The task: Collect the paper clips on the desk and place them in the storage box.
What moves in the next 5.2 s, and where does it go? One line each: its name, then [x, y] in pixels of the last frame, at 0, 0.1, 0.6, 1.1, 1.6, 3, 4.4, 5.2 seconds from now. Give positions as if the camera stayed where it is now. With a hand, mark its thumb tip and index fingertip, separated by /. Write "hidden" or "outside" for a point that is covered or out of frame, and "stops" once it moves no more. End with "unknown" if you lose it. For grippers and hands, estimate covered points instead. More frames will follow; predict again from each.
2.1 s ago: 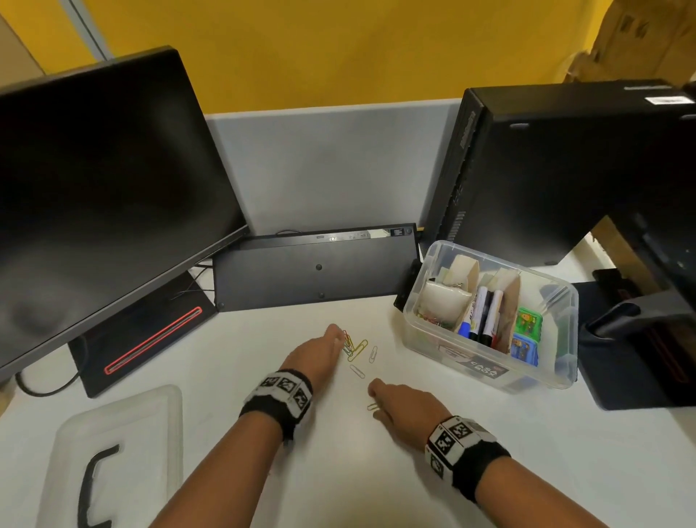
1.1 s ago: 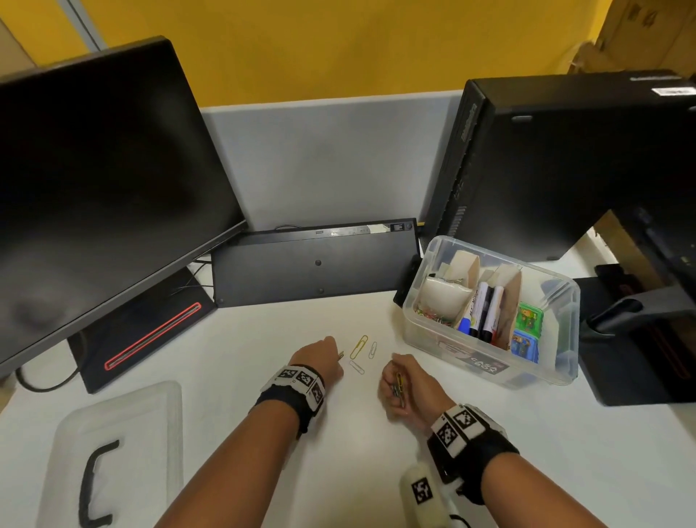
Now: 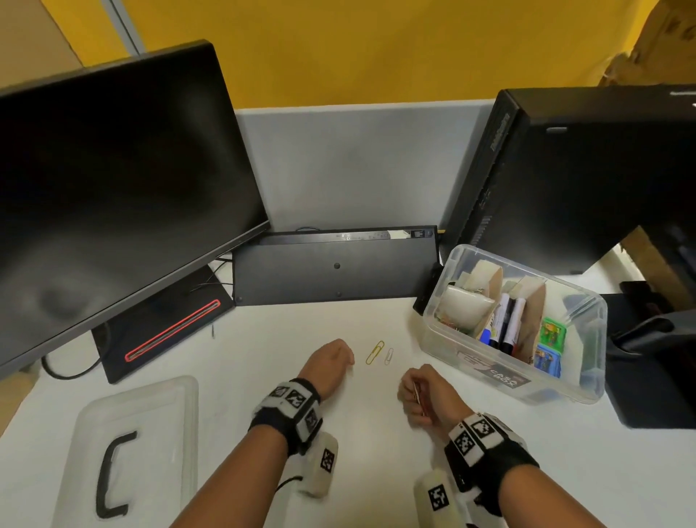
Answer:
large yellow paper clip: [374, 353] [374, 353] [373, 356] [295, 347] hidden hidden hidden hidden
small dark paper clip: [213, 330] [213, 330] [213, 330] [213, 330] [213, 331] [263, 353] [377, 359] hidden
left hand: [341, 351]/[350, 363] [350, 346]/[352, 350] [363, 356]/[360, 357] [290, 352]/[303, 356] [208, 336]/[203, 329] [257, 356]/[253, 353] [366, 357]/[366, 362] [464, 332]/[460, 306]
right hand: [407, 374]/[413, 389] [408, 368]/[414, 386] [401, 372]/[390, 350] [395, 368]/[397, 366] [354, 384]/[357, 389] [385, 392]/[391, 400] [533, 316]/[528, 302] [556, 346]/[575, 319]

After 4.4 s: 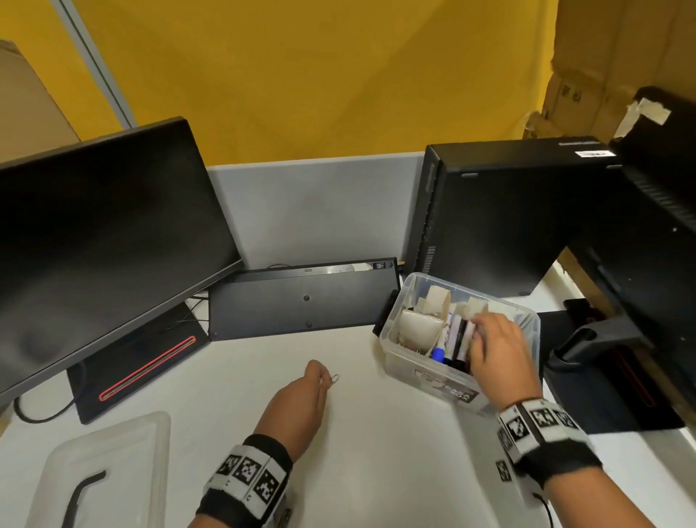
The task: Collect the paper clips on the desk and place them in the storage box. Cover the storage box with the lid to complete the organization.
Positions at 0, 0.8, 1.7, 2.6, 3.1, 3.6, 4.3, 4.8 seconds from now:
clear lid with black handle: [98, 490] [98, 490] [98, 490] [116, 486] [190, 355] [426, 323] [453, 336] [436, 336]
clear plastic storage box: [459, 343] [462, 344] [450, 349] [450, 349] [450, 349] [450, 349] [450, 349] [434, 358]
left hand: [324, 378]/[326, 383] [425, 354]/[421, 330] [155, 452]/[143, 423] [61, 454]/[63, 433] [146, 362]/[135, 328] [352, 329]/[334, 286] [396, 342]/[382, 313] [390, 354]/[359, 322]
right hand: [471, 332]/[468, 320] [498, 359]/[513, 333] [389, 375]/[392, 343] [166, 460]/[179, 410] [255, 333]/[262, 327] [506, 340]/[520, 319] [523, 346]/[532, 324] [484, 327]/[504, 308]

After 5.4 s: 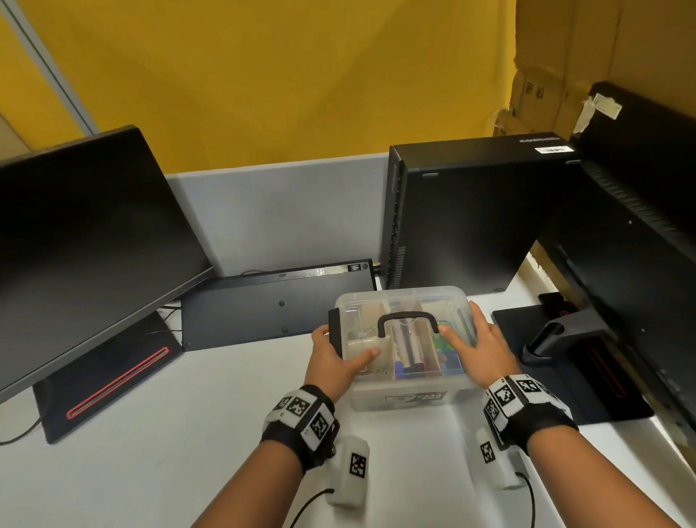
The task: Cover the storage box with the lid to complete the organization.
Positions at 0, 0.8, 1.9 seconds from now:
left hand: [376, 352]/[337, 323] [387, 346]/[351, 313] [381, 342]/[349, 308]
right hand: [445, 327]/[473, 301] [431, 323]/[476, 293] [444, 318]/[473, 301]

